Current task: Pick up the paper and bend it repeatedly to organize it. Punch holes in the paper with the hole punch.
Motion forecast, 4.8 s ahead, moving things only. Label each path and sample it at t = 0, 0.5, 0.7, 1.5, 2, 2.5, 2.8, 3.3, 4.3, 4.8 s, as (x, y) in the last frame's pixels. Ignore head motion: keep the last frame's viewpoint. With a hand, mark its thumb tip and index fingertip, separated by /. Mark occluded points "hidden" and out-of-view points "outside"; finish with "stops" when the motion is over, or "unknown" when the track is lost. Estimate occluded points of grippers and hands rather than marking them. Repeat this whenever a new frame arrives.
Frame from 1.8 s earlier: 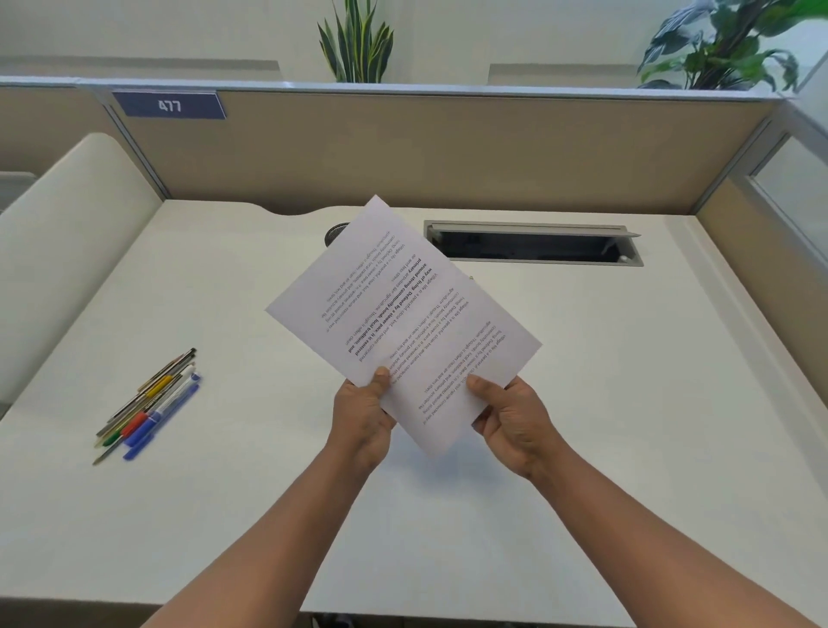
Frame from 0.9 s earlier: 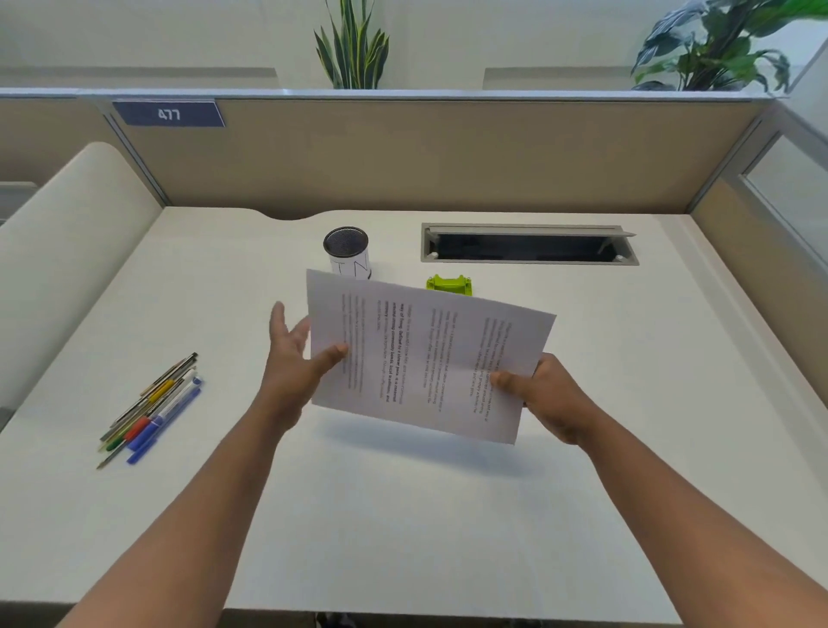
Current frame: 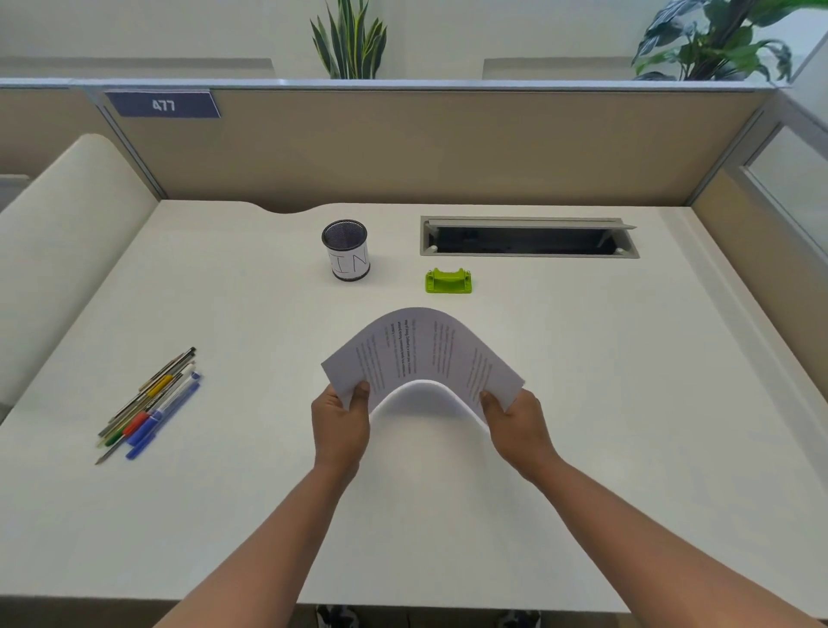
printed white paper sheets: (420, 344) (419, 345) (419, 349) (444, 331) (458, 333) (506, 330) (518, 330) (523, 328) (498, 355) (475, 401)
green hole punch: (449, 281) (449, 281) (449, 281) (449, 281) (449, 281) (449, 281) (449, 281) (450, 279) (394, 340) (390, 396)
left hand: (362, 385)/(365, 375) (359, 387)/(363, 377) (357, 386)/(362, 377) (396, 378)/(392, 363) (414, 383)/(409, 373) (418, 327)/(404, 327) (443, 295)/(440, 300) (452, 272)/(453, 284) (383, 332)/(384, 343) (383, 380)/(379, 401)
right hand: (489, 394)/(480, 391) (487, 398)/(483, 401) (488, 399)/(486, 401) (475, 373)/(476, 362) (483, 369)/(481, 357) (539, 353)/(535, 346) (554, 346)/(549, 339) (556, 341)/(550, 333) (539, 359)/(529, 352) (518, 403)/(507, 397)

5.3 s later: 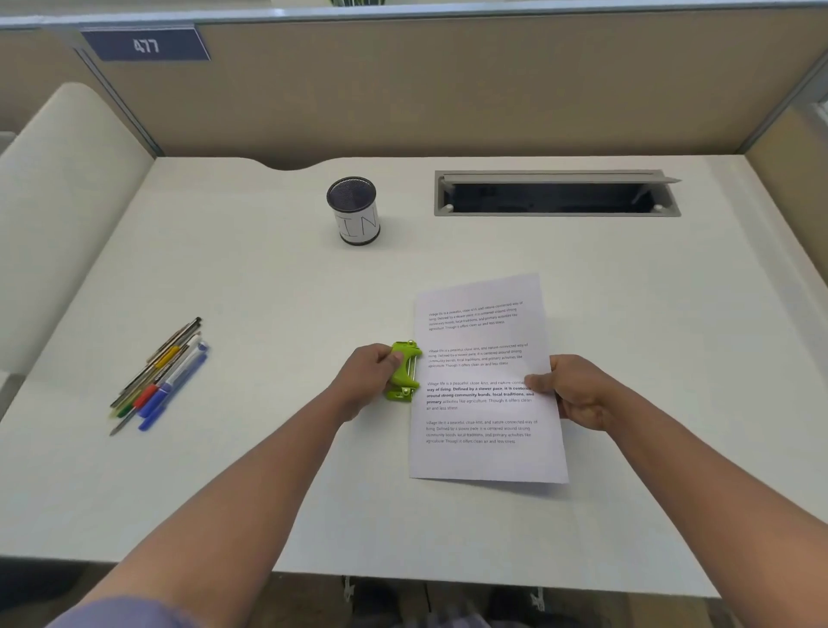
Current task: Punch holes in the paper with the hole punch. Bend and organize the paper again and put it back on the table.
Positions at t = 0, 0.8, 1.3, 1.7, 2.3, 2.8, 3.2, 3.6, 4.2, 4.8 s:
printed white paper sheets: (483, 379) (472, 376) (470, 376) (470, 374) (472, 371) (472, 371) (471, 372) (473, 372) (505, 370) (566, 363)
green hole punch: (404, 372) (402, 370) (402, 371) (402, 370) (401, 370) (401, 371) (400, 370) (401, 371) (407, 374) (434, 372)
left hand: (399, 355)/(397, 372) (398, 356)/(401, 360) (398, 355)/(401, 362) (402, 354)/(401, 366) (402, 357)/(400, 364) (412, 363)/(392, 362) (413, 369)/(379, 358) (414, 370)/(380, 363) (414, 359)/(376, 363) (515, 357)/(516, 344)
right hand: (528, 383)/(517, 375) (517, 382)/(508, 373) (517, 380)/(507, 372) (516, 378)/(506, 369) (516, 375)/(506, 366) (516, 377)/(506, 368) (515, 377)/(506, 369) (516, 376)/(507, 367) (553, 380)/(542, 370) (623, 386)/(609, 373)

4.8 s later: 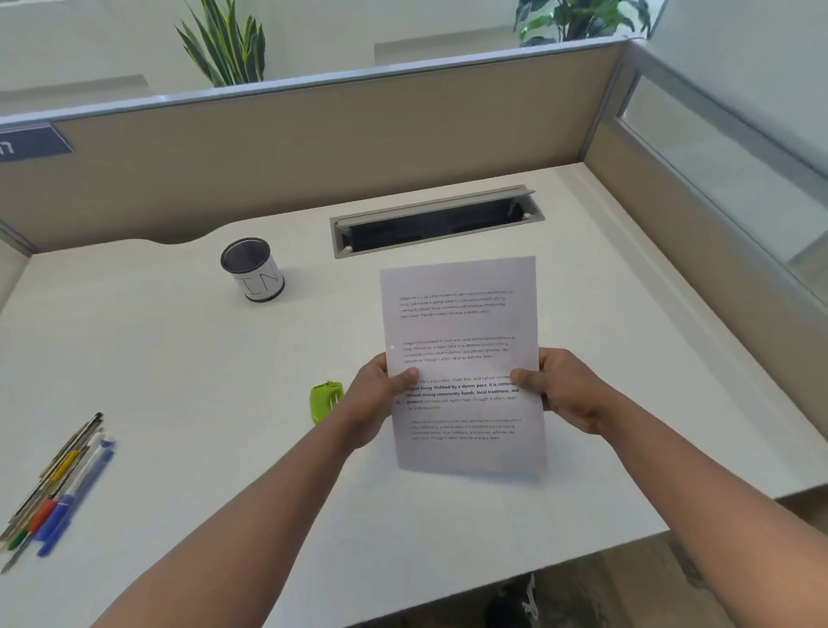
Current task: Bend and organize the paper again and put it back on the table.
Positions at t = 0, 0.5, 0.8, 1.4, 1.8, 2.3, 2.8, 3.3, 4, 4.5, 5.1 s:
printed white paper sheets: (464, 366) (499, 320) (496, 327) (516, 334) (486, 279) (511, 294) (515, 316) (519, 323) (561, 336) (617, 342) (622, 343)
left hand: (419, 372)/(420, 360) (441, 338)/(453, 327) (449, 345)/(461, 334) (459, 344)/(471, 338) (459, 332)/(457, 315) (464, 337)/(431, 321) (440, 317)/(447, 304) (452, 348)/(459, 336) (493, 284)/(502, 300) (564, 273)/(576, 268) (571, 348)/(542, 317)
right hand: (514, 374)/(502, 365) (551, 349)/(538, 338) (548, 360)/(535, 353) (558, 365)/(550, 350) (574, 362)/(578, 343) (560, 356)/(567, 331) (585, 360)/(588, 345) (574, 379)/(575, 370) (643, 340)/(703, 301) (671, 323)/(662, 327) (671, 329)/(672, 321)

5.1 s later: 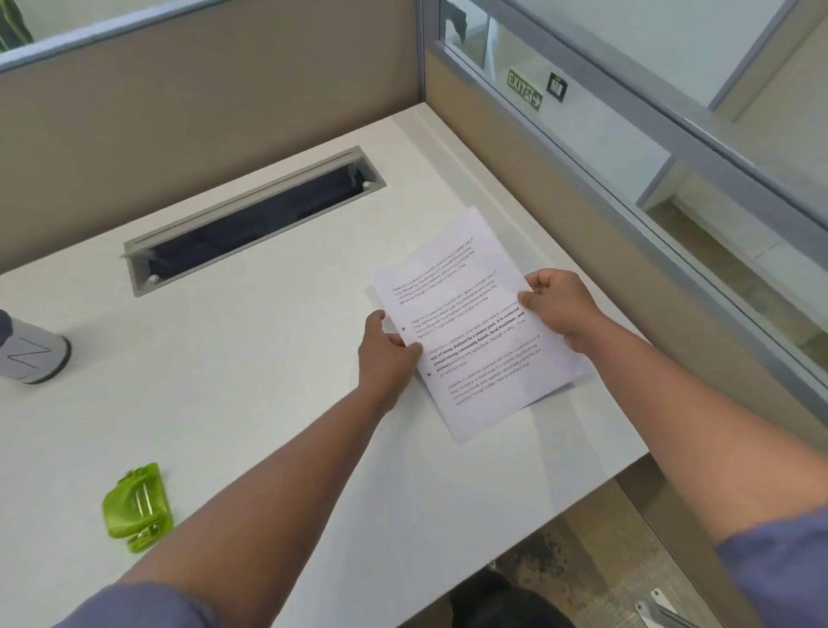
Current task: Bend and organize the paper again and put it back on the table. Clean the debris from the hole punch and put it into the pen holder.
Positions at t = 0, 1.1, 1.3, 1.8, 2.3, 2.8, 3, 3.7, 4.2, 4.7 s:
printed white paper sheets: (475, 324) (457, 332) (459, 331) (459, 320) stops
green hole punch: (137, 508) (137, 508) (137, 508) (137, 508) (136, 510) (145, 507) (142, 501) (153, 488) (108, 511) (101, 521)
left hand: (415, 349)/(384, 316) (387, 369)/(366, 346) (391, 385)/(374, 354) (285, 420)/(283, 392) (120, 502)/(95, 484) (121, 519)/(118, 528) (112, 517)/(111, 517) (129, 492)/(123, 502) (97, 505)/(70, 526) (86, 524)/(58, 543)
right hand: (520, 297)/(521, 287) (474, 320)/(496, 290) (470, 326)/(492, 290) (315, 405)/(320, 369) (176, 495)/(171, 448) (160, 510)/(137, 459) (155, 501)/(136, 455) (160, 481)/(150, 452) (166, 483)/(159, 451) (165, 485)/(160, 457)

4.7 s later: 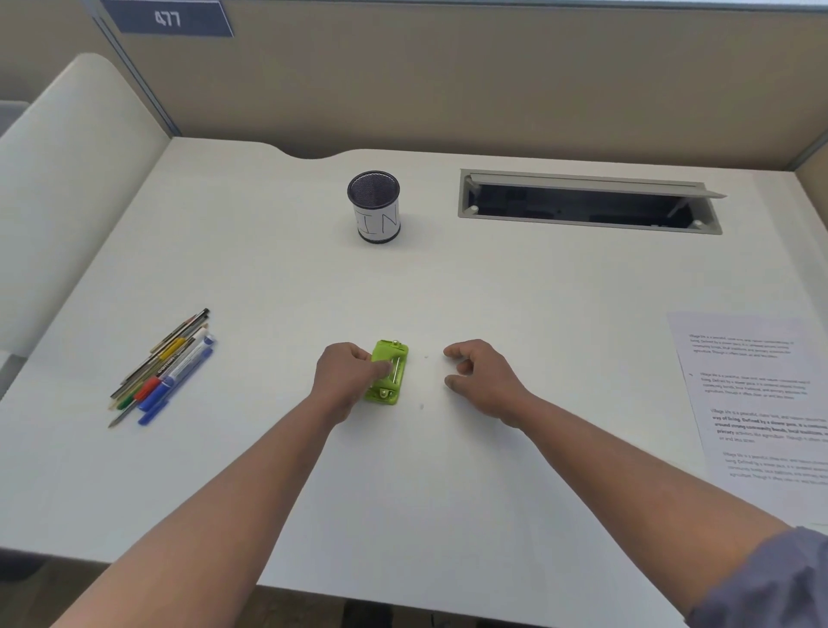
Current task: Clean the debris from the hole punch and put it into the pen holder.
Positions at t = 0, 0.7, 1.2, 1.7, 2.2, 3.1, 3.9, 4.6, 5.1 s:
green hole punch: (387, 372) (364, 368) stops
tiny paper scrap: (426, 357) (425, 354) (420, 351) (423, 335) (390, 192) hidden hidden hidden hidden
tiny paper scrap: (420, 407) (420, 407) (420, 407) (420, 407) (420, 407) (420, 407) (418, 402) (415, 397) (395, 236)
left hand: (388, 368)/(368, 369) (309, 368)/(326, 344) (315, 359)/(330, 344) (319, 357)/(334, 329) stops
right hand: (451, 378)/(449, 353) (438, 359)/(447, 370) (440, 351)/(442, 361) (434, 340)/(435, 342) (397, 194)/(398, 202) (385, 207)/(378, 205) (427, 408)/(437, 407) (424, 403)/(429, 408) (398, 238)/(402, 247)

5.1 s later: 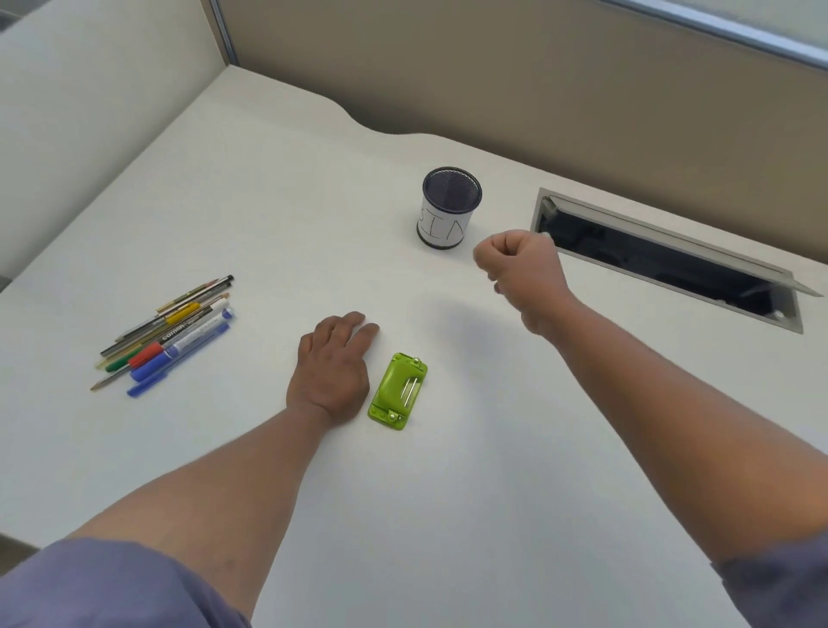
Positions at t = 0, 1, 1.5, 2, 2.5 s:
green hole punch: (397, 391) (397, 391) (397, 391) (397, 389) (463, 358)
tiny paper scrap: (476, 256) (462, 190) hidden hidden hidden
left hand: (350, 365)/(369, 332) (352, 367)/(369, 335) (353, 364)/(370, 333) (390, 391)/(369, 396) (455, 370)/(456, 356)
right hand: (481, 260)/(483, 271) (470, 194)/(458, 190) (431, 338)/(405, 323) (420, 380)/(401, 361) (489, 370)/(487, 348)

